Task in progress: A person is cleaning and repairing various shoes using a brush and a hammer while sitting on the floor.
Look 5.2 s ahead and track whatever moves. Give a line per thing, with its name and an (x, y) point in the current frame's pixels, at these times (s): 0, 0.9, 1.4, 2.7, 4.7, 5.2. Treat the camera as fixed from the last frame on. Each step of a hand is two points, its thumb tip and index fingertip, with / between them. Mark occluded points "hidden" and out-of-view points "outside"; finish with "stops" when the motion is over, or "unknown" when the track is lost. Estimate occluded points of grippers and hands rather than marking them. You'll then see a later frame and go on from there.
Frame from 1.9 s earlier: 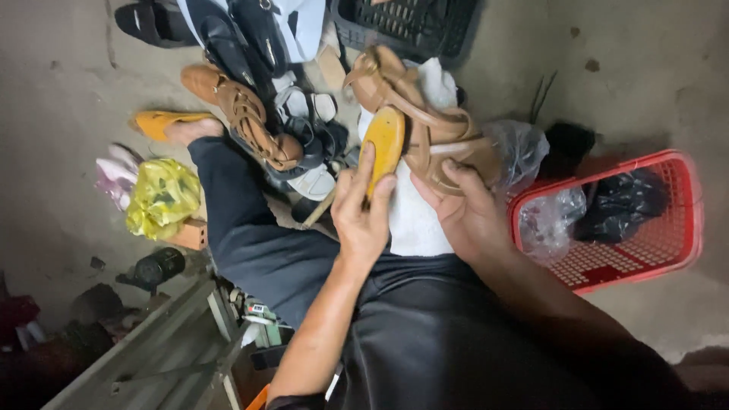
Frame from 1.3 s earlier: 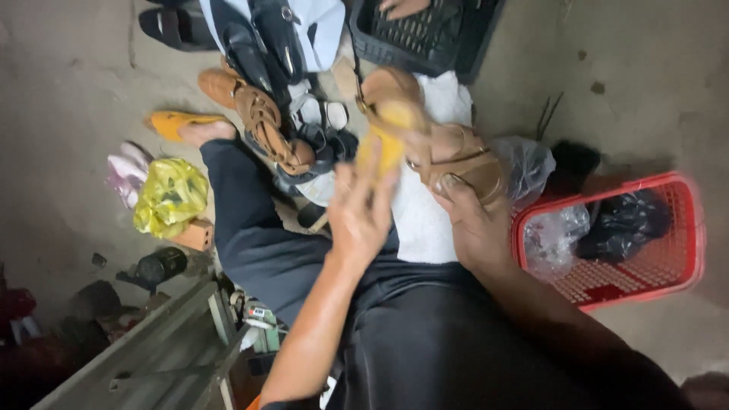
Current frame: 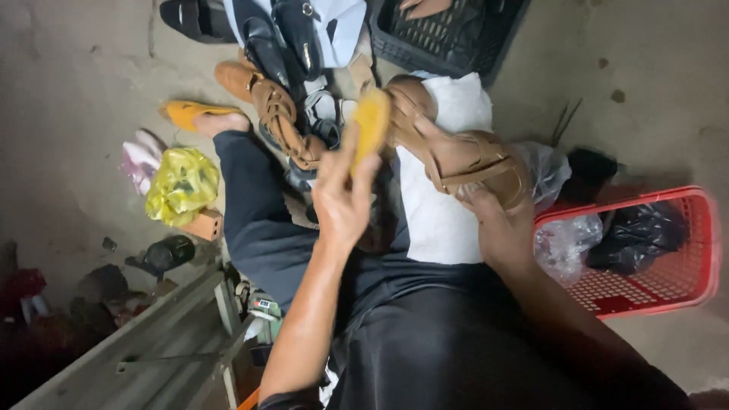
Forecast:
yellow shoe brush: (368, 129) (421, 143) (447, 178) (236, 251) hidden hidden
brown strappy sandal: (453, 148) (449, 143) (424, 144) (350, 107) (340, 98) (340, 98)
left hand: (369, 160)/(354, 131) (414, 180)/(409, 150) (444, 209)/(441, 179) (244, 263)/(237, 258) unknown
right hand: (466, 184)/(476, 159) (506, 158)/(481, 140) (531, 151)/(491, 130) (331, 98)/(327, 94) (422, 2)/outside unknown

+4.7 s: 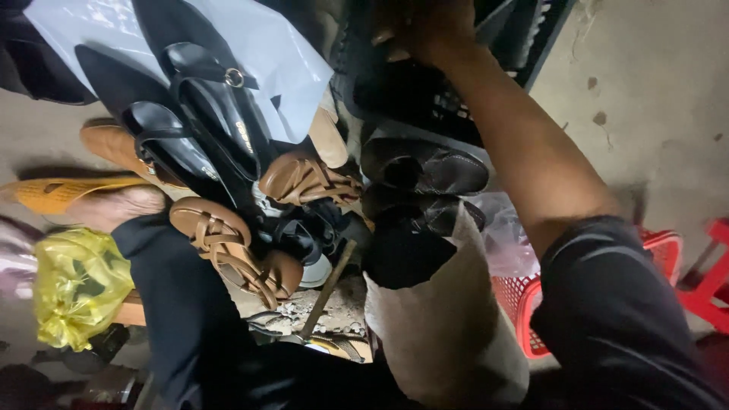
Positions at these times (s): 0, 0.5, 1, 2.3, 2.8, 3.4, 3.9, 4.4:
beige patent high-heel pump: (408, 43) (445, 106) (540, 266) (535, 405) outside outside outside outside

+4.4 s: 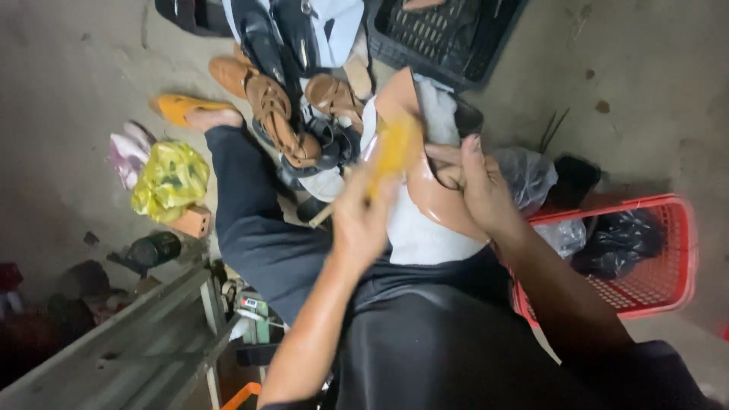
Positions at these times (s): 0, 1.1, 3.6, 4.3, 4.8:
yellow shoe brush: (391, 154) (400, 167) (366, 180) (376, 172) (380, 166)
beige patent high-heel pump: (421, 165) (430, 132) (478, 225) (476, 215) (469, 181)
left hand: (397, 184)/(384, 147) (403, 186)/(390, 152) (375, 201)/(359, 174) (383, 199)/(368, 172) (387, 192)/(370, 163)
right hand: (474, 127)/(465, 196) (486, 110)/(441, 172) (430, 211)/(422, 186) (402, 236)/(422, 181) (466, 166)/(423, 173)

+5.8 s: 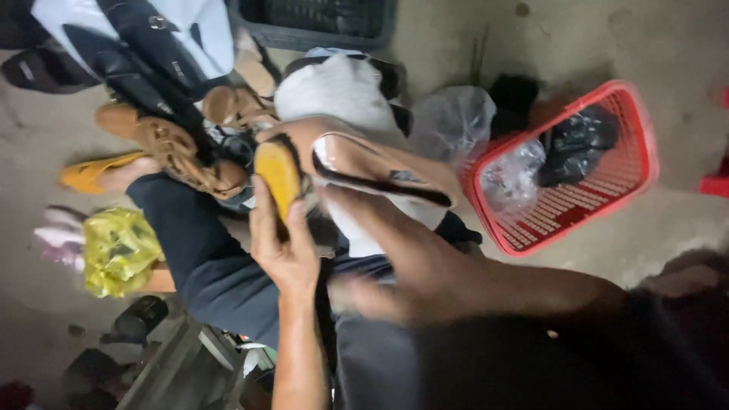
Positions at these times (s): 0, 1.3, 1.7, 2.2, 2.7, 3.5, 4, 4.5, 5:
yellow shoe brush: (279, 177) (249, 138) (311, 169) (308, 160) (263, 159) (291, 174) (345, 210) (304, 205) (291, 183)
beige patent high-heel pump: (359, 162) (371, 126) (367, 147) (369, 151) (356, 142) (340, 142) (314, 158) (357, 182) (335, 136)
left hand: (295, 205)/(255, 184) (272, 178)/(238, 149) (304, 193)/(275, 158) (297, 182)/(268, 145) (303, 193)/(262, 165) (328, 210)/(285, 182) (362, 239)/(312, 207) (313, 253)/(273, 208) (299, 209)/(278, 188)
right hand: (342, 280)/(333, 193) (485, 72)/(396, 75) (448, 151)/(401, 95) (453, 149)/(397, 108) (457, 135)/(397, 103) (422, 158)/(389, 145) (413, 178)/(369, 133) (366, 231)/(355, 161) (328, 173)/(298, 121)

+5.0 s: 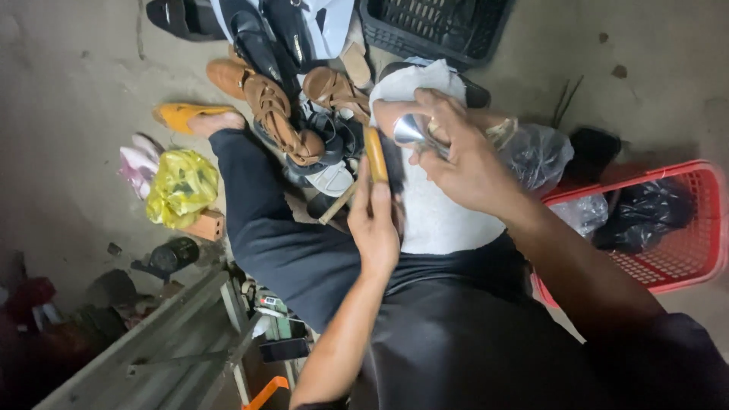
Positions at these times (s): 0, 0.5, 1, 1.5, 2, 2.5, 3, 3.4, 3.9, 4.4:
yellow shoe brush: (379, 159) (396, 158) (393, 162) (361, 142) (370, 150) (409, 191) (385, 152) (415, 168) (362, 136) (337, 119)
beige patent high-heel pump: (444, 123) (456, 125) (456, 129) (463, 126) (476, 116) (433, 97) (417, 106) (413, 105) (422, 167) (424, 163)
left hand: (380, 184)/(365, 162) (400, 175)/(372, 143) (390, 183)/(365, 151) (368, 165)/(345, 134) (371, 173)/(356, 142) (406, 207)/(388, 171) (396, 179)/(375, 147) (408, 183)/(391, 151) (379, 172)/(351, 138) (362, 157)/(336, 126)
right hand: (425, 155)/(416, 101) (413, 158)/(407, 98) (406, 173)/(408, 95) (400, 152)/(404, 103) (412, 171)/(400, 143) (444, 153)/(455, 141) (432, 145)/(445, 137) (446, 152)/(449, 135) (472, 153)/(463, 156) (470, 150)/(463, 153)

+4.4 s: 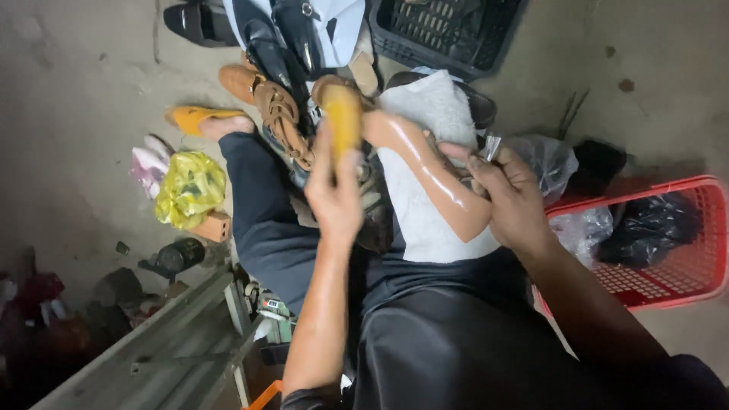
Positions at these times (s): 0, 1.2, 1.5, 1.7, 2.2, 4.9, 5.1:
yellow shoe brush: (343, 123) (336, 149) (243, 221) (236, 257) (233, 248) (236, 245) (240, 241)
beige patent high-heel pump: (427, 169) (431, 159) (501, 83) (487, 76) (481, 53) hidden hidden
left hand: (366, 161)/(342, 130) (348, 178)/(321, 150) (254, 239)/(232, 228) (247, 270)/(231, 261) (245, 258)/(228, 255) (252, 253)/(230, 251) (253, 245)/(233, 249)
right hand: (472, 157)/(466, 160) (475, 158)/(466, 175) (556, 96)/(535, 98) (530, 74)/(523, 73) (517, 35)/(513, 46) outside (489, 72)/(477, 39)

